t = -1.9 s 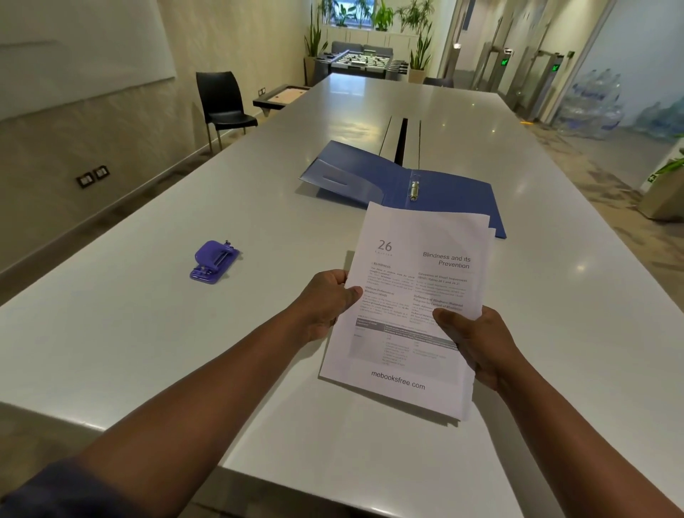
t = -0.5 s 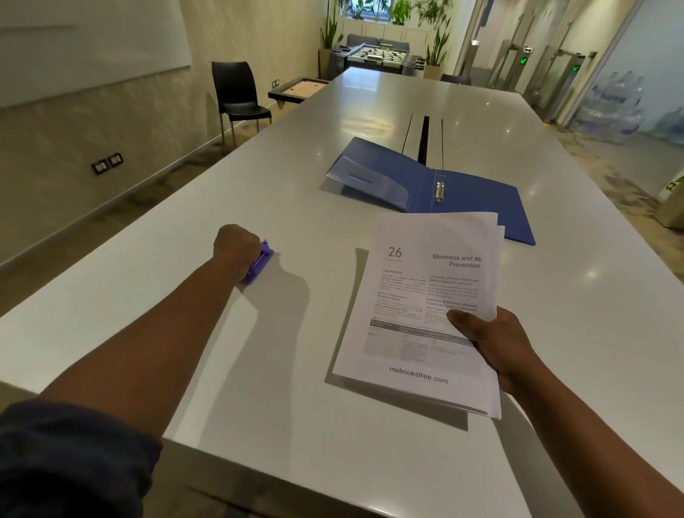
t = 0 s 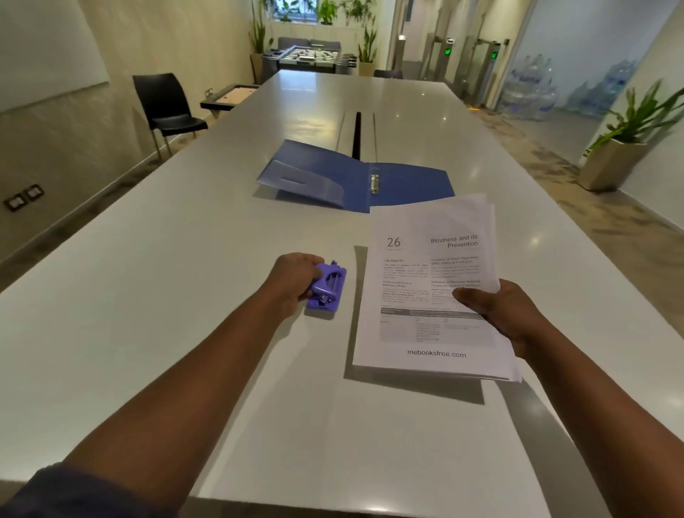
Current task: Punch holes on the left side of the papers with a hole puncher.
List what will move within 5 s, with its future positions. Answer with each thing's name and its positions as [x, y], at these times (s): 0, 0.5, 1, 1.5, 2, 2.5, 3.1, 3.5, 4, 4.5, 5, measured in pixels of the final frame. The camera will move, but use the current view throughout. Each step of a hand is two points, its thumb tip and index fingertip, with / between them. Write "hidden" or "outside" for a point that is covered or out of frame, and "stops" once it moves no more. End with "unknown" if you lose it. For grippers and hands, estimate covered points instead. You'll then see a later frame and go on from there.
stack of printed papers: [433, 286] [446, 302] [441, 304] [451, 302] [444, 307] [436, 306] [493, 272] [478, 278] [450, 303] [450, 298] [442, 298]
purple hole punch: [326, 288] [370, 304] stops
left hand: [316, 276]/[325, 266] [357, 295]/[361, 285] [359, 293]/[363, 285] stops
right hand: [456, 297]/[452, 283] [468, 311]/[463, 300] [463, 311]/[459, 300] [471, 312]/[466, 302] [465, 317]/[461, 307] [460, 315]/[454, 304] [505, 303]/[488, 296] [491, 321]/[475, 316] [472, 324]/[466, 312] [476, 318]/[470, 307] [466, 310]/[463, 298]

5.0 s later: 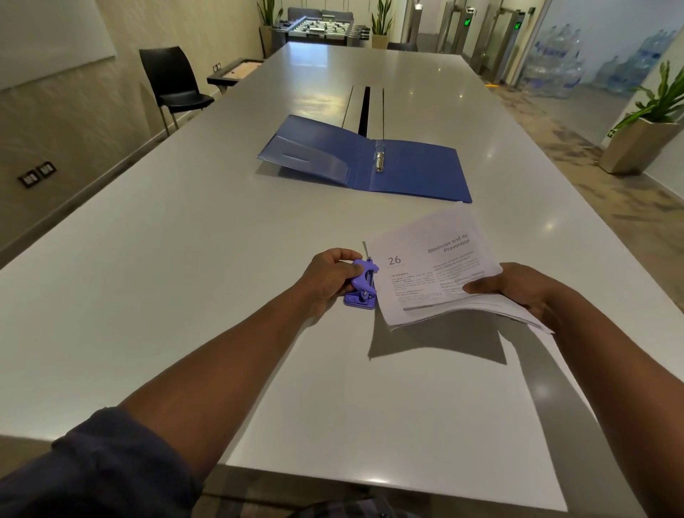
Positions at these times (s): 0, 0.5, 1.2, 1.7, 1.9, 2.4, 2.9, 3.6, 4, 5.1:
stack of printed papers: [440, 278] [434, 288] [436, 283] [433, 295] [432, 294] [425, 296] [424, 294] [424, 284] stops
right hand: [464, 290]/[462, 279] [460, 289]/[457, 278] [463, 287]/[460, 273] [461, 302]/[458, 290] [460, 305]/[455, 292] [451, 308]/[447, 295] [448, 301]/[445, 288] [446, 291]/[444, 278] stops

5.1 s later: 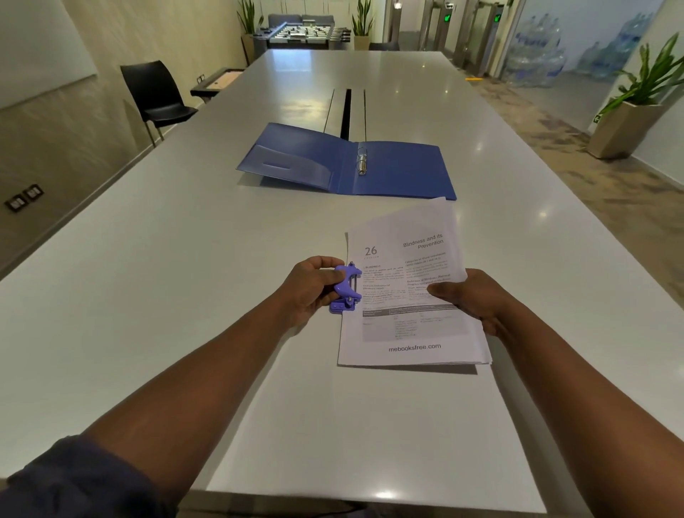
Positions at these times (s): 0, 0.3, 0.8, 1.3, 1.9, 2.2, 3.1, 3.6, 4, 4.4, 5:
purple hole punch: [346, 288] [346, 288] [346, 288] [345, 288] [346, 288] [344, 289] [267, 279] [181, 277] [183, 277] [194, 275] [281, 284]
left hand: [343, 274]/[343, 269] [343, 274]/[343, 269] [344, 279]/[342, 274] [342, 285]/[321, 290] [357, 280]/[338, 292] [343, 284]/[338, 291] [264, 268]/[249, 276] [181, 266]/[166, 279] [182, 265]/[168, 278] [189, 259]/[179, 272] [278, 269]/[265, 277]

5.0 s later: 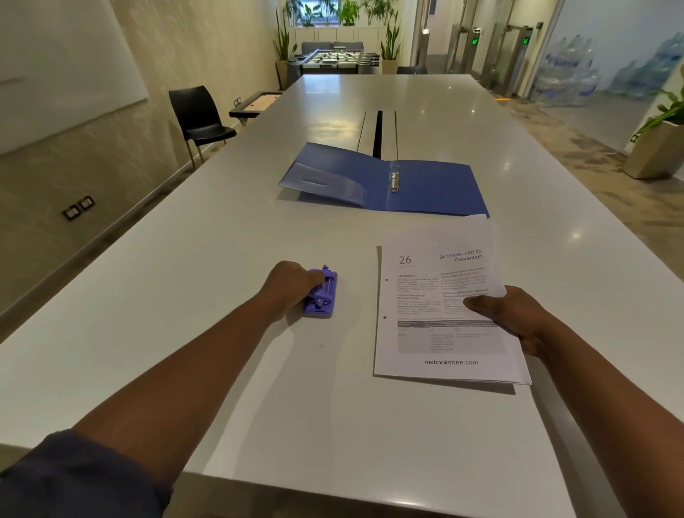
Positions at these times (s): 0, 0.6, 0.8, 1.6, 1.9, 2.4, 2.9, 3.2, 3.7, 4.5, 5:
stack of printed papers: [445, 299] [446, 297] [457, 289] [617, 325] [619, 331] [609, 329] [605, 328] [608, 322] stops
purple hole punch: [321, 293] [345, 303] stops
left hand: [318, 278]/[307, 285] [348, 276]/[331, 270] [385, 254]/[367, 244] [581, 311]/[584, 306] [591, 306]/[583, 300] [586, 302]/[572, 283] [581, 300]/[566, 308] [581, 301]/[568, 311] [584, 301]/[570, 306] [584, 296]/[569, 289] [469, 274]/[463, 269]
right hand: [466, 304]/[461, 294] [470, 302]/[465, 291] [482, 296]/[475, 284] outside outside [683, 329]/outside outside [623, 320]/[622, 296] [607, 327]/[604, 301] [603, 326]/[603, 314] [515, 302]/[511, 278]

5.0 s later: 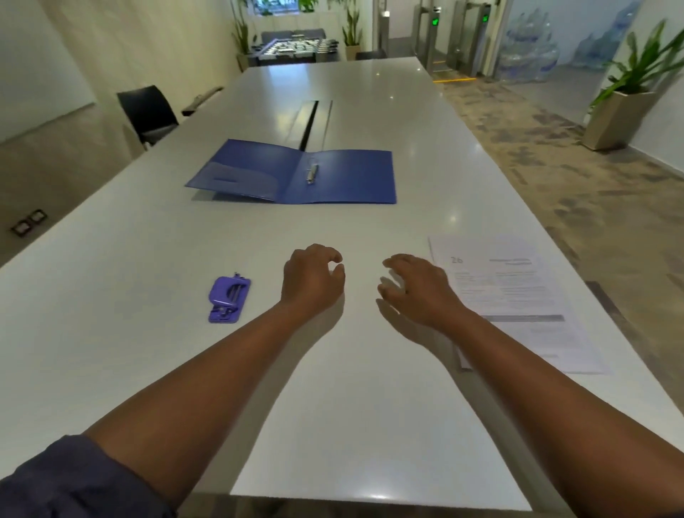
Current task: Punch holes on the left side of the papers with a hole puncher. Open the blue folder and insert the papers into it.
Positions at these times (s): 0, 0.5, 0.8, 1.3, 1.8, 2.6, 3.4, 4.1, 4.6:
purple hole punch: [229, 298] [224, 299] [196, 290] [107, 283] [85, 285] [92, 285] stops
blue ring binder folder: [298, 175] [298, 175] [298, 175] [298, 175] [298, 175] [298, 175] [296, 180] [284, 239] [274, 264]
left hand: [338, 262]/[338, 257] [228, 278]/[221, 278] [197, 271]/[198, 273] [104, 263]/[114, 264] [79, 267]/[89, 268] [208, 235]/[212, 230] [259, 200]/[255, 199] [230, 273]/[232, 272] [236, 309]/[233, 324]
right hand: [381, 286]/[385, 262] [232, 324]/[249, 271] [192, 313]/[210, 268] [90, 302]/[114, 275] [63, 303]/[89, 282] [233, 259]/[255, 223] [323, 219]/[343, 194] [292, 249]/[307, 251] [291, 262]/[291, 268]

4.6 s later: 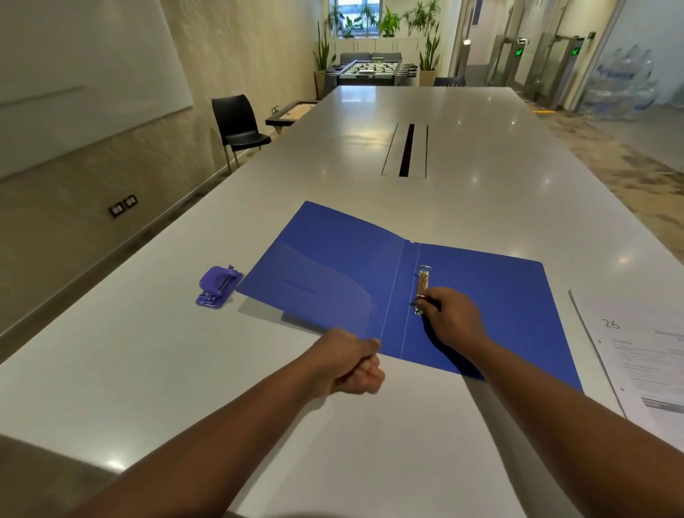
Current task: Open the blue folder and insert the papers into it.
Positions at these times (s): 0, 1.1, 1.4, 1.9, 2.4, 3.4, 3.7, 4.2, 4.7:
stack of printed papers: [641, 358] [641, 358] [641, 358] [641, 358] [641, 358] [641, 358] [641, 358] [641, 358] [614, 377]
blue ring binder folder: [404, 296] [399, 329] [400, 331] [398, 330] [394, 329] [386, 321] stops
left hand: [378, 342]/[375, 359] [419, 332]/[419, 312] [417, 331]/[417, 311] [419, 335]/[420, 312] [429, 344]/[422, 300] [654, 401]/[627, 379] [651, 405]/[620, 388] [630, 349]/[619, 338] [632, 352]/[628, 349]
right hand: [420, 297]/[416, 302] [425, 333]/[435, 349] [423, 330]/[439, 314] [426, 334]/[431, 331] [426, 344]/[434, 321] [668, 394]/[678, 379] [670, 394]/[680, 376] stops

